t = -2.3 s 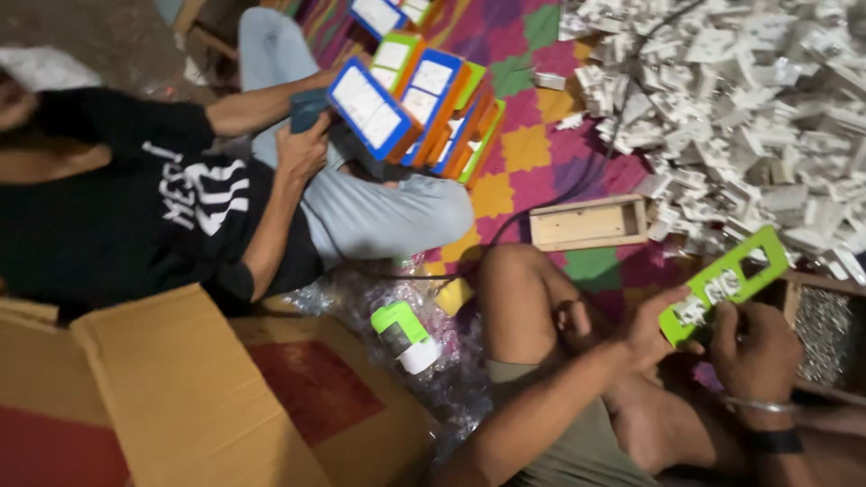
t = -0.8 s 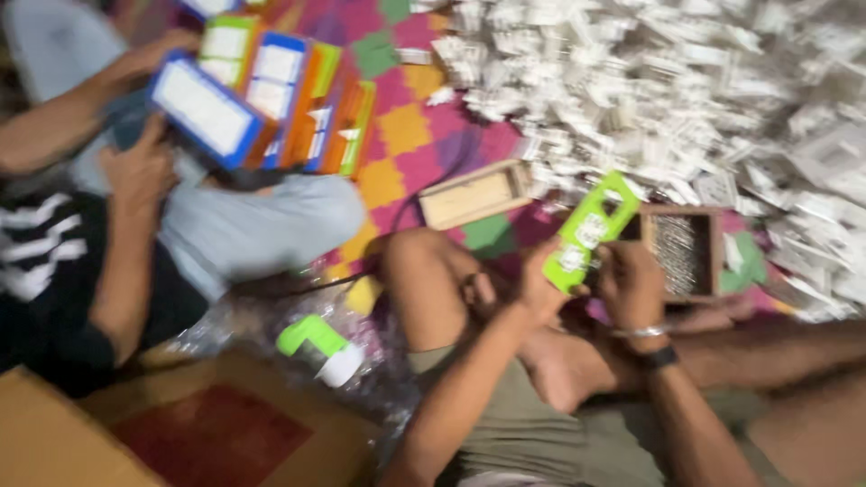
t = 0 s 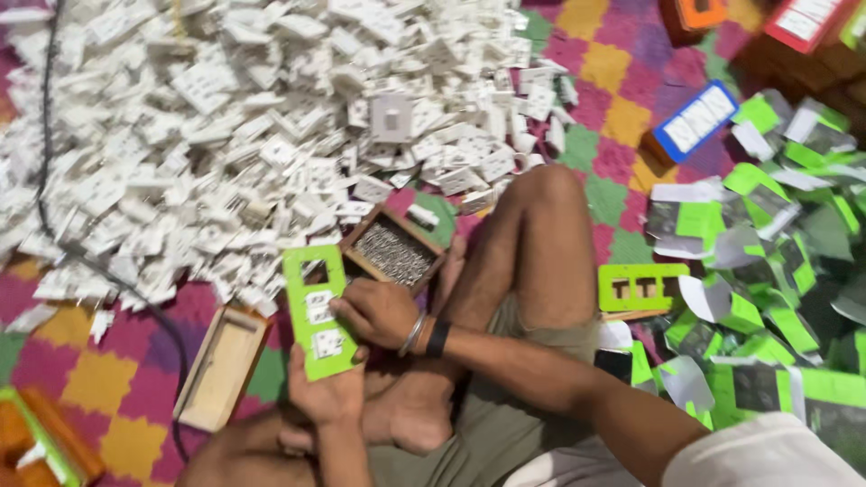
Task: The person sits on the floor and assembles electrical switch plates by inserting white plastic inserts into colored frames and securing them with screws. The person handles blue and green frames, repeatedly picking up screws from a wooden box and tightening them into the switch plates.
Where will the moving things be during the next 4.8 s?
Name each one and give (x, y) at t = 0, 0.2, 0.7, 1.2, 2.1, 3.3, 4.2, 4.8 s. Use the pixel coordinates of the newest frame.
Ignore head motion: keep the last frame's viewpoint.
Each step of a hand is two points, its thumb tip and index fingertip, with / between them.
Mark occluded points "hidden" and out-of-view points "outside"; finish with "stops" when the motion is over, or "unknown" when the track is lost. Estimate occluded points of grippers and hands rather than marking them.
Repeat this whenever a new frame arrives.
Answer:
green faceplate with white switches: (319, 311) (295, 318) (317, 304) (327, 291) (367, 282) (377, 283) (383, 284) (337, 283)
left hand: (292, 349)/(311, 316) (266, 354)/(283, 320) (292, 345)/(307, 310) (306, 329)/(323, 304) (353, 311)/(358, 282) (369, 313)/(365, 278) (375, 314)/(368, 278) (326, 317)/(331, 286)
right hand: (337, 305)/(352, 307) (329, 327)/(316, 310) (368, 323)/(349, 302) (387, 292)/(379, 288) (381, 272)/(378, 266) (377, 267)/(383, 263) (384, 255)/(391, 238) (389, 292)/(388, 290)

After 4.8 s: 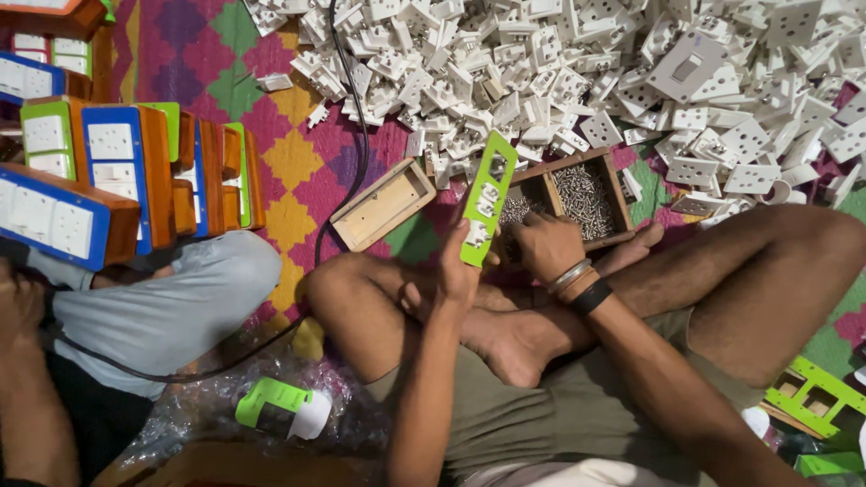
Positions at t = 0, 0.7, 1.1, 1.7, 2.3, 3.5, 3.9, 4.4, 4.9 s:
green faceplate with white switches: (487, 199) (518, 214) (519, 213) (525, 212) (489, 199) (524, 215) (525, 216) (524, 214) (529, 222)
left hand: (463, 221)/(479, 199) (496, 235)/(504, 201) (499, 235)/(504, 199) (507, 236)/(512, 200) (467, 226)/(476, 195) (503, 236)/(511, 200) (505, 240)/(512, 204) stops
right hand: (520, 236)/(520, 234) (520, 224)/(521, 217) (521, 222)/(522, 215) (527, 213)/(534, 209) (528, 241)/(535, 238) (531, 226)/(531, 215) (529, 226)/(528, 217) (520, 233)/(530, 221) (532, 215)/(548, 206)

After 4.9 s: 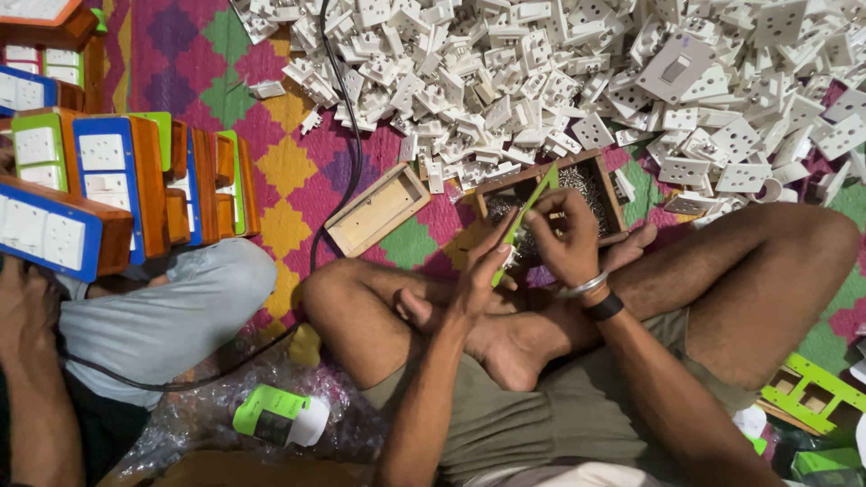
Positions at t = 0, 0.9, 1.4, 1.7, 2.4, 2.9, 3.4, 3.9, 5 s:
green faceplate with white switches: (524, 223) (522, 223) (486, 213) (496, 213) (524, 236) (512, 228) (505, 223) (508, 221) (513, 223)
white socket insert: hidden hidden (609, 136) (603, 127) (554, 227) (528, 216) (518, 211) (521, 208) (528, 213)
left hand: (504, 245)/(511, 208) (520, 274)/(507, 214) (490, 247)/(453, 198) (492, 243)/(459, 196) (515, 261)/(501, 205) (519, 260)/(486, 202) (510, 250)/(476, 197) (508, 248)/(478, 193) (508, 253)/(486, 197)
right hand: (527, 217)/(542, 208) (559, 199)/(560, 197) (590, 139)/(602, 132) (599, 137)/(613, 130) (553, 218)/(539, 204) (556, 208)/(550, 202) (561, 214)/(562, 208) (588, 192)/(592, 191) (546, 230)/(542, 224)

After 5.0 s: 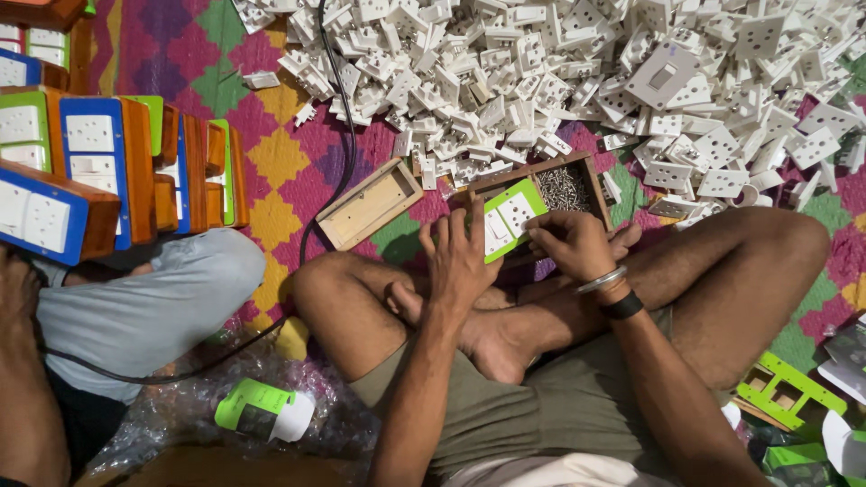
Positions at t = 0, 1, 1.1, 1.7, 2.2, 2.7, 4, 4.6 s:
green faceplate with white switches: (502, 223) (491, 215) (492, 213) (503, 223) (509, 230) (509, 225) (465, 239) (476, 245)
white socket insert: (517, 214) (502, 203) (503, 203) (517, 214) (525, 222) (527, 216) (470, 202) (485, 208)
left hand: (496, 253)/(477, 197) (495, 244)/(458, 192) (493, 245)/(458, 192) (497, 254)/(479, 199) (502, 256)/(490, 203) (508, 253)/(487, 200) (448, 236)/(472, 224) (458, 242)/(480, 228)
right hand: (534, 231)/(531, 226) (558, 213)/(556, 206) (560, 212)/(560, 206) (551, 210)/(539, 203) (531, 213)/(535, 204) (539, 200)/(544, 187) (507, 226)/(507, 219) (507, 212)/(504, 213)

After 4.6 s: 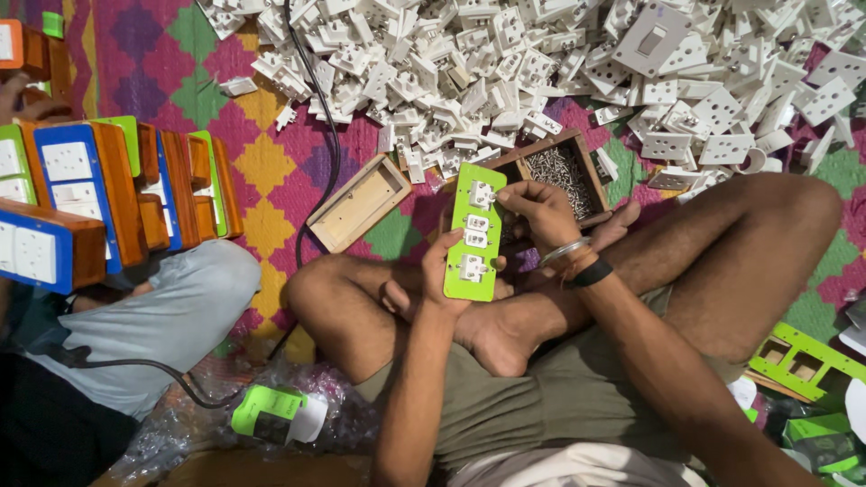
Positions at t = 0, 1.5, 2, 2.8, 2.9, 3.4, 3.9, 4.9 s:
green faceplate with white switches: (475, 233) (476, 232) (466, 228) (446, 220) (449, 219) (485, 225) (496, 233) (497, 236)
white socket insert: (482, 195) (482, 192) (467, 188) (438, 183) (443, 182) (490, 189) (510, 200) (510, 205)
left hand: (456, 231)/(478, 215) (452, 228)/(482, 210) (441, 222)/(475, 203) (424, 223)/(449, 192) (430, 220)/(454, 193) (478, 227)/(471, 185) (497, 238)/(494, 194) (498, 237)/(495, 195)
right hand: (505, 196)/(502, 197) (502, 201)/(507, 190) (495, 233)/(494, 206) (494, 232)/(494, 221) (495, 234)/(491, 225) (521, 204)/(524, 195) (522, 196)/(519, 192) (515, 200)/(521, 194)

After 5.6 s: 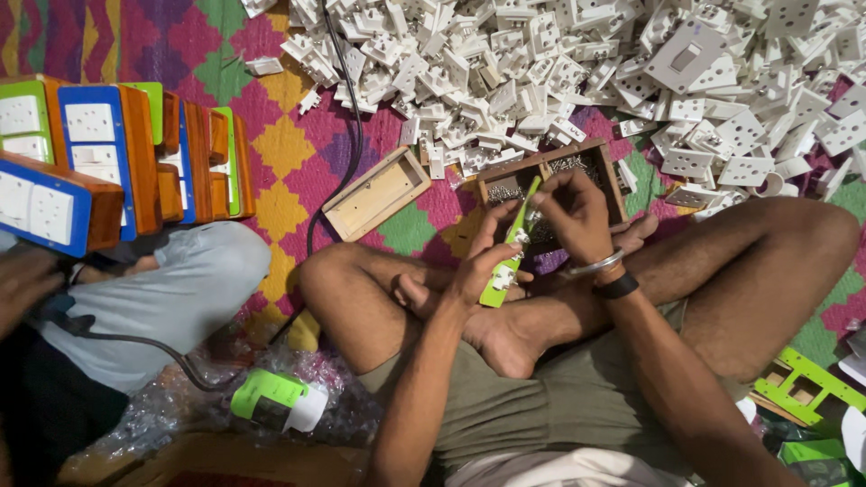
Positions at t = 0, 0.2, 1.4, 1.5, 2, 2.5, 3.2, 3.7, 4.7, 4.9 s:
green faceplate with white switches: (511, 243) (510, 243) (345, 117) (202, 105) (69, 104) (43, 121) (23, 121) hidden hidden hidden
open wooden switch box: (376, 195) (376, 195) (367, 123) (239, 99) (103, 124) (85, 134) (62, 135) hidden hidden hidden
white socket insert: (530, 214) (529, 214) (340, 98) hidden hidden hidden outside hidden hidden hidden
empty green faceplate: (808, 388) (808, 388) (808, 388) (808, 388) (808, 388) (808, 388) (808, 388) (808, 388) outside outside
orange-brown wooden switch box: (794, 409) (794, 409) (794, 409) (794, 409) (794, 409) (794, 409) (794, 409) (794, 409) outside outside
left hand: (517, 247)/(518, 204) (517, 249)/(517, 206) (368, 155)/(310, 116) (239, 87)/(138, 61) (84, 72)/outside (54, 67)/outside (442, 191)/(411, 162) (426, 223)/(412, 192) (446, 240)/(433, 209) (476, 235)/(465, 199)
right hand: (540, 195)/(550, 192) (539, 198)/(551, 194) (550, 174)/(558, 165) (542, 174)/(552, 160) (531, 199)/(536, 183) (510, 207)/(515, 193) (521, 197)/(533, 176) (489, 208)/(500, 194) (838, 343)/outside outside

